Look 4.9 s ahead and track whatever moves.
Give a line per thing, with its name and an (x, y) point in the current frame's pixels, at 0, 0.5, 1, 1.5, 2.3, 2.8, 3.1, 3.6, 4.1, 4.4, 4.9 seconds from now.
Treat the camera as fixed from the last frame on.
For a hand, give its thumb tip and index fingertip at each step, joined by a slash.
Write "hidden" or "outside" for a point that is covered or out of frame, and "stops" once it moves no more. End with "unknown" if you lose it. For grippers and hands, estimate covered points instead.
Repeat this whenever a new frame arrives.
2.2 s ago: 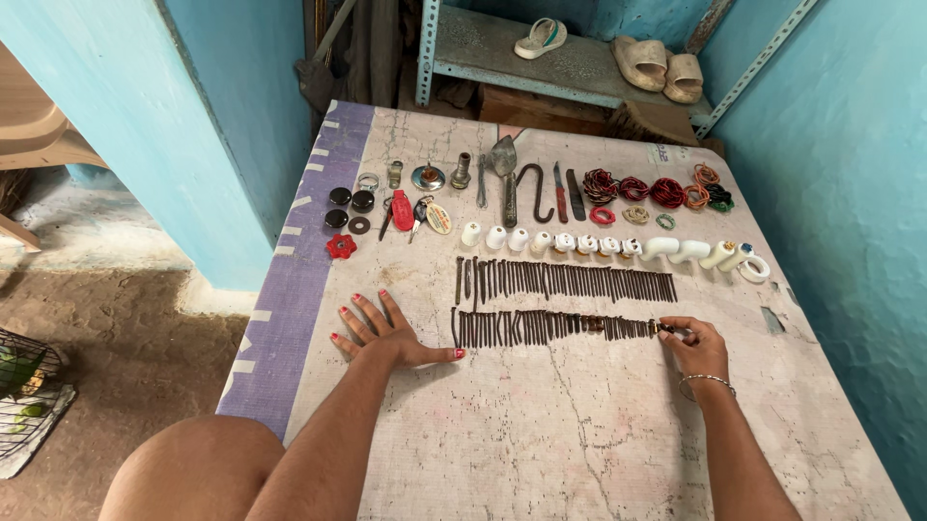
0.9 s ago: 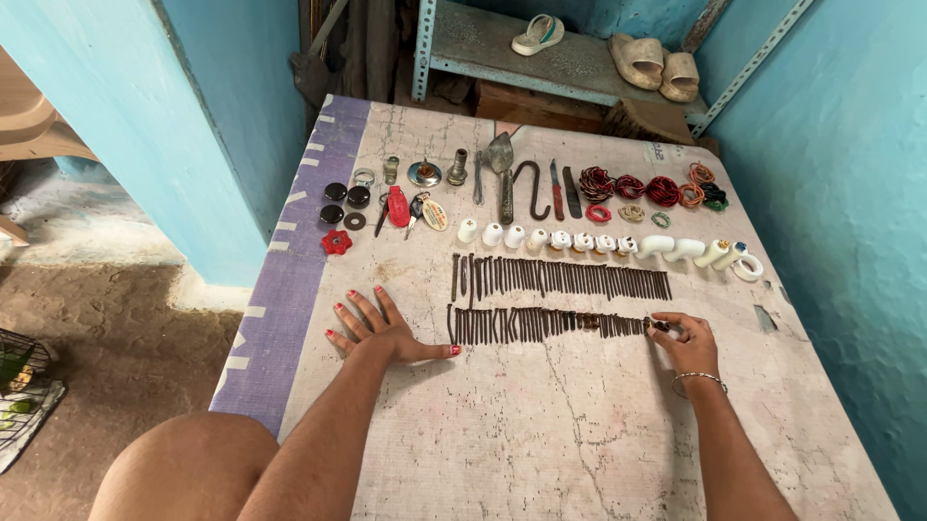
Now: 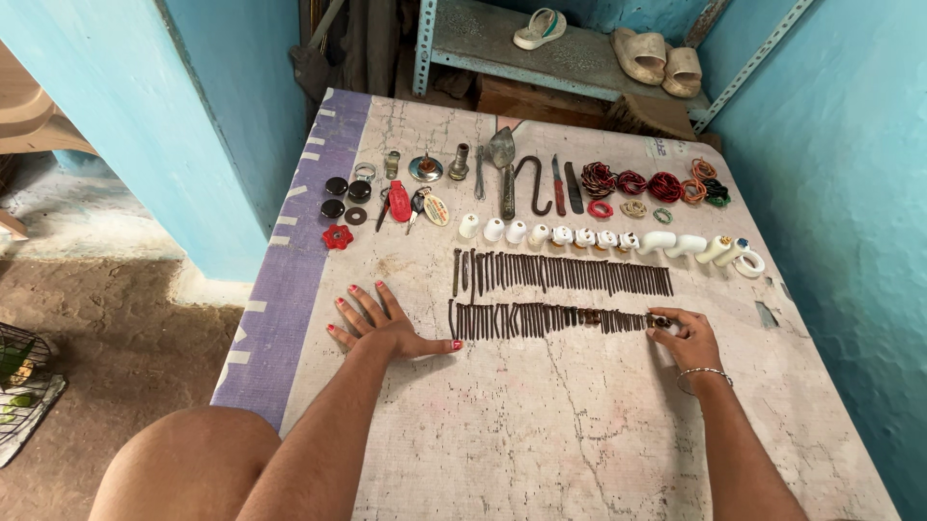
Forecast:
right hand: (646, 336)/(651, 312) (647, 336)/(651, 314) (653, 335)/(654, 319) (652, 332)/(652, 318) (664, 332)/(664, 314) (646, 338)/(652, 311) (643, 338)/(647, 316) (660, 328)/(657, 308) (816, 476)/(843, 486) outside outside

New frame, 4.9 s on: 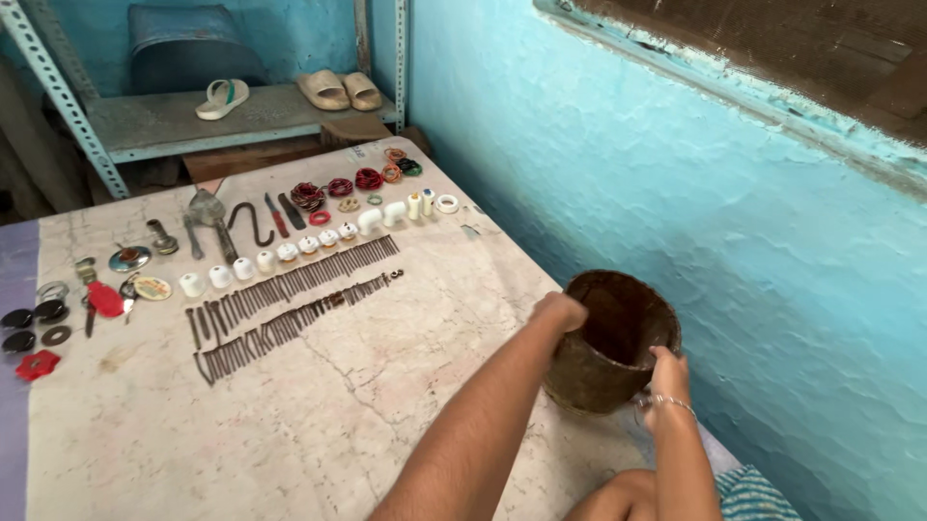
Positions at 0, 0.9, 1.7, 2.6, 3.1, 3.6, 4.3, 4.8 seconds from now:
rusty metal can: (611, 342) (566, 316) stops
left hand: (582, 315)/(559, 315) (564, 349)/(510, 330) (472, 320)/(407, 288) (193, 437)/(170, 398) (207, 420)/(205, 406) (209, 409)/(205, 404) (228, 402)/(225, 395) (300, 447)/(252, 415)
right hand: (653, 345)/(649, 348) (620, 304)/(622, 297) (613, 300)/(627, 287) (422, 343)/(423, 307) (431, 298)/(425, 290) (395, 282)/(388, 277) (401, 299)/(399, 292) (558, 316)/(567, 297)

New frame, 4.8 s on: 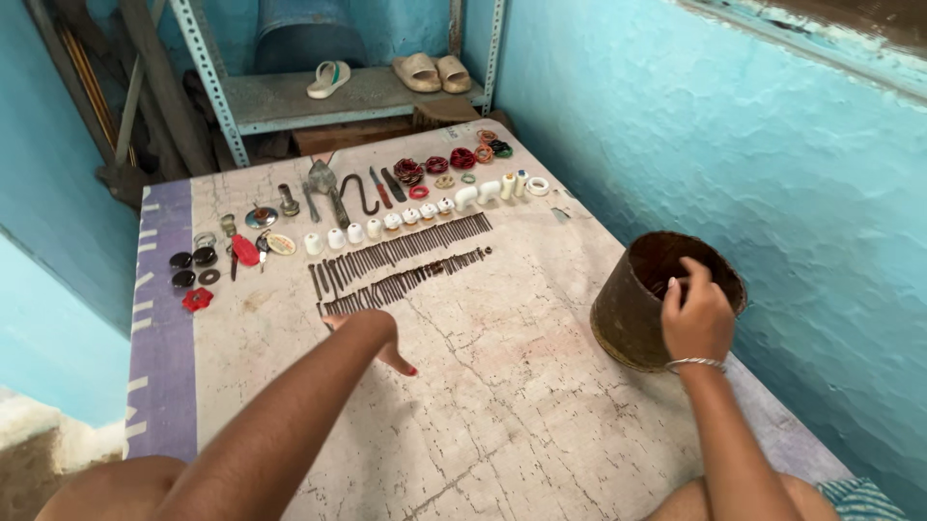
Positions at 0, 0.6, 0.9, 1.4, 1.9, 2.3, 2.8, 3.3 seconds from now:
small metal nut: (488, 250) (488, 250) (488, 250) (490, 244) (494, 258) (546, 249) (668, 270) hidden
left hand: (418, 374)/(372, 345) (436, 368)/(396, 348) (441, 350)/(398, 341) (442, 350)/(411, 346) (438, 345)/(411, 341) (439, 355)/(397, 339) (436, 370)/(390, 352) (420, 377)/(377, 327)
right hand: (674, 279)/(685, 262) (564, 303)/(565, 284) (535, 290)/(534, 274) (494, 256)/(485, 240) (494, 259)/(498, 252) (549, 257)/(548, 244) (666, 272)/(669, 257) (648, 279)/(662, 267)

